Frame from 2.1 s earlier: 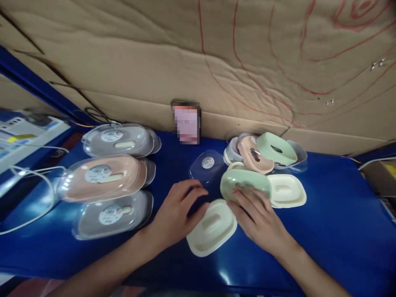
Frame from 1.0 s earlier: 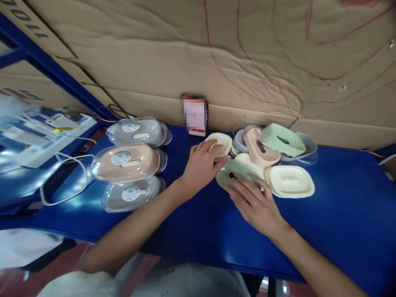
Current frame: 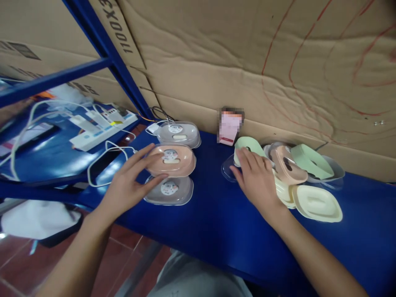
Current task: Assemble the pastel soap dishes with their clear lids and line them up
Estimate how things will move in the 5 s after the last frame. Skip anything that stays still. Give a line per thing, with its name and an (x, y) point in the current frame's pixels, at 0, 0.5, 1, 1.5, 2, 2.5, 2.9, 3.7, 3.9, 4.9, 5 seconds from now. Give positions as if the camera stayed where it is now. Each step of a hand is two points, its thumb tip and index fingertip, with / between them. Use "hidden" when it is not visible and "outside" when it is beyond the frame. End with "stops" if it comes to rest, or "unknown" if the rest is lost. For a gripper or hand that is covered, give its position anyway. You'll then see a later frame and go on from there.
clear lid with sticker: (171, 158) (229, 212) (270, 157) (260, 150) stops
pink slotted soap dish: (172, 161) (172, 161) (177, 165) (233, 197) (289, 161) (294, 147) stops
cream drip tray: hidden hidden hidden (234, 220) (247, 214) (254, 163) (285, 136) (273, 136) stops
clear lid with sticker: (169, 189) (169, 189) (169, 189) (169, 189) (169, 189) (169, 189) (169, 189) (169, 189) (175, 187) (352, 170) (338, 164)
grey slotted soap dish: (170, 191) (170, 191) (170, 191) (170, 191) (170, 191) (170, 191) (170, 191) (175, 190) (177, 189) (254, 217) (252, 218)
left hand: (165, 175)/(162, 154) (204, 224)/(215, 205) (176, 184)/(183, 164) (223, 217)/(235, 214) (236, 229)/(245, 228) (245, 176)/(249, 173) (273, 143)/(276, 139) (227, 168)/(235, 154) (176, 209)/(185, 186) (244, 228)/(250, 230) (244, 229)/(249, 230)
right hand: (233, 167)/(235, 150) (231, 265)/(254, 231) (256, 167)/(258, 155) (234, 230)/(230, 211) (290, 185)/(286, 173) (304, 191)/(305, 179) (288, 199)/(283, 192) (282, 201)/(278, 195) (269, 212)/(259, 208) (349, 186)/(362, 168) (344, 184)/(356, 167)

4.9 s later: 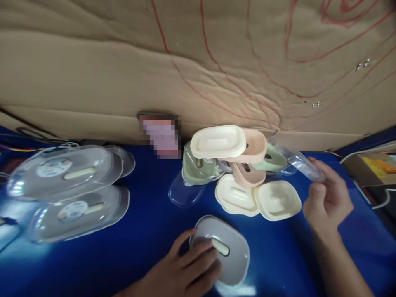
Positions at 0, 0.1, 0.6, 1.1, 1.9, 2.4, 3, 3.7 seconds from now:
clear lid with sticker: (304, 164) (291, 158) (279, 160) stops
grey slotted soap dish: (220, 248) (218, 251) (216, 250) (241, 227) (251, 135) stops
cream drip tray: (220, 247) (217, 248) (215, 246) (208, 245) (197, 244) (212, 217) (225, 194) (215, 194)
clear lid with sticker: (77, 212) (77, 212) (77, 212) (77, 212) (77, 212) (77, 212) (77, 212) (176, 260)
grey slotted soap dish: (85, 212) (85, 212) (85, 212) (85, 212) (85, 212) (85, 212) (85, 212) (175, 284)
right hand: (304, 179)/(312, 158) (300, 177)/(307, 157) (296, 184)/(299, 163) (252, 243)/(239, 248) outside/(201, 266) unknown

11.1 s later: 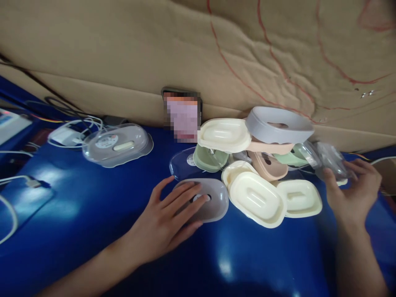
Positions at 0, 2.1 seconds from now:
clear lid with sticker: (116, 143) (219, 253)
grey slotted soap dish: (120, 146) (225, 270)
left hand: (196, 215)/(208, 199) (217, 266)/(229, 233)

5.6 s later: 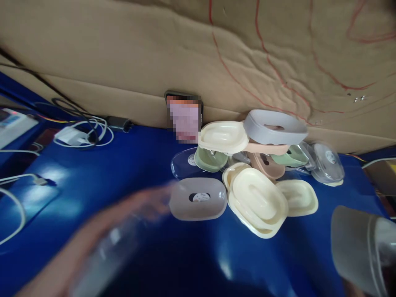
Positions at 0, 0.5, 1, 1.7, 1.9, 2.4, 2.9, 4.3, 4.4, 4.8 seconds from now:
clear lid with sticker: hidden (136, 182) (134, 182) (134, 182) (134, 182) (134, 182) (134, 182) (137, 182) (136, 183) (205, 262)
grey slotted soap dish: hidden hidden (232, 268) (213, 250) (213, 248) (215, 260) (220, 257) (196, 254) (197, 253) (203, 261)
cream drip tray: (259, 196) (259, 196) (259, 196) (268, 214) (279, 246) (218, 281) (222, 261) (194, 261) (196, 259) hidden

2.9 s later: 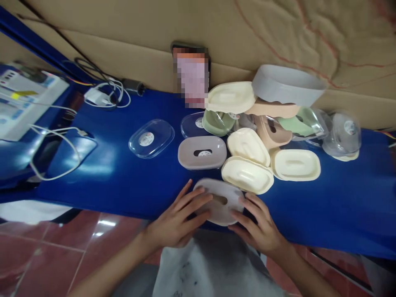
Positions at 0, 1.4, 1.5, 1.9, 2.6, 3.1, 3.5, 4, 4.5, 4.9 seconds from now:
clear lid with sticker: (151, 139) (153, 138) (152, 139) (206, 199) (200, 194) (201, 195) stops
grey slotted soap dish: (219, 200) (200, 194) (201, 194) (205, 197) (201, 194) (203, 194) (204, 193) (205, 193) (205, 196) (205, 196)
cream drip tray: (220, 200) (198, 195) (199, 194) hidden hidden hidden hidden hidden hidden hidden
left hand: (194, 219)/(209, 216) (163, 152)/(153, 133) (157, 153)/(148, 134) (185, 218)/(201, 204) (192, 210)/(195, 195) (194, 212)/(195, 200) (195, 208)/(195, 200) (195, 206)/(203, 197) (202, 213)/(211, 195) (203, 213)/(210, 191)
right hand: (233, 223)/(231, 213) (215, 222)/(206, 214) (215, 221)/(207, 212) (216, 224)/(220, 213) (220, 213)/(206, 204) (224, 211)/(207, 205) (224, 212)/(208, 205) (225, 213)/(211, 207) (223, 211)/(211, 201) (221, 211)/(213, 199)

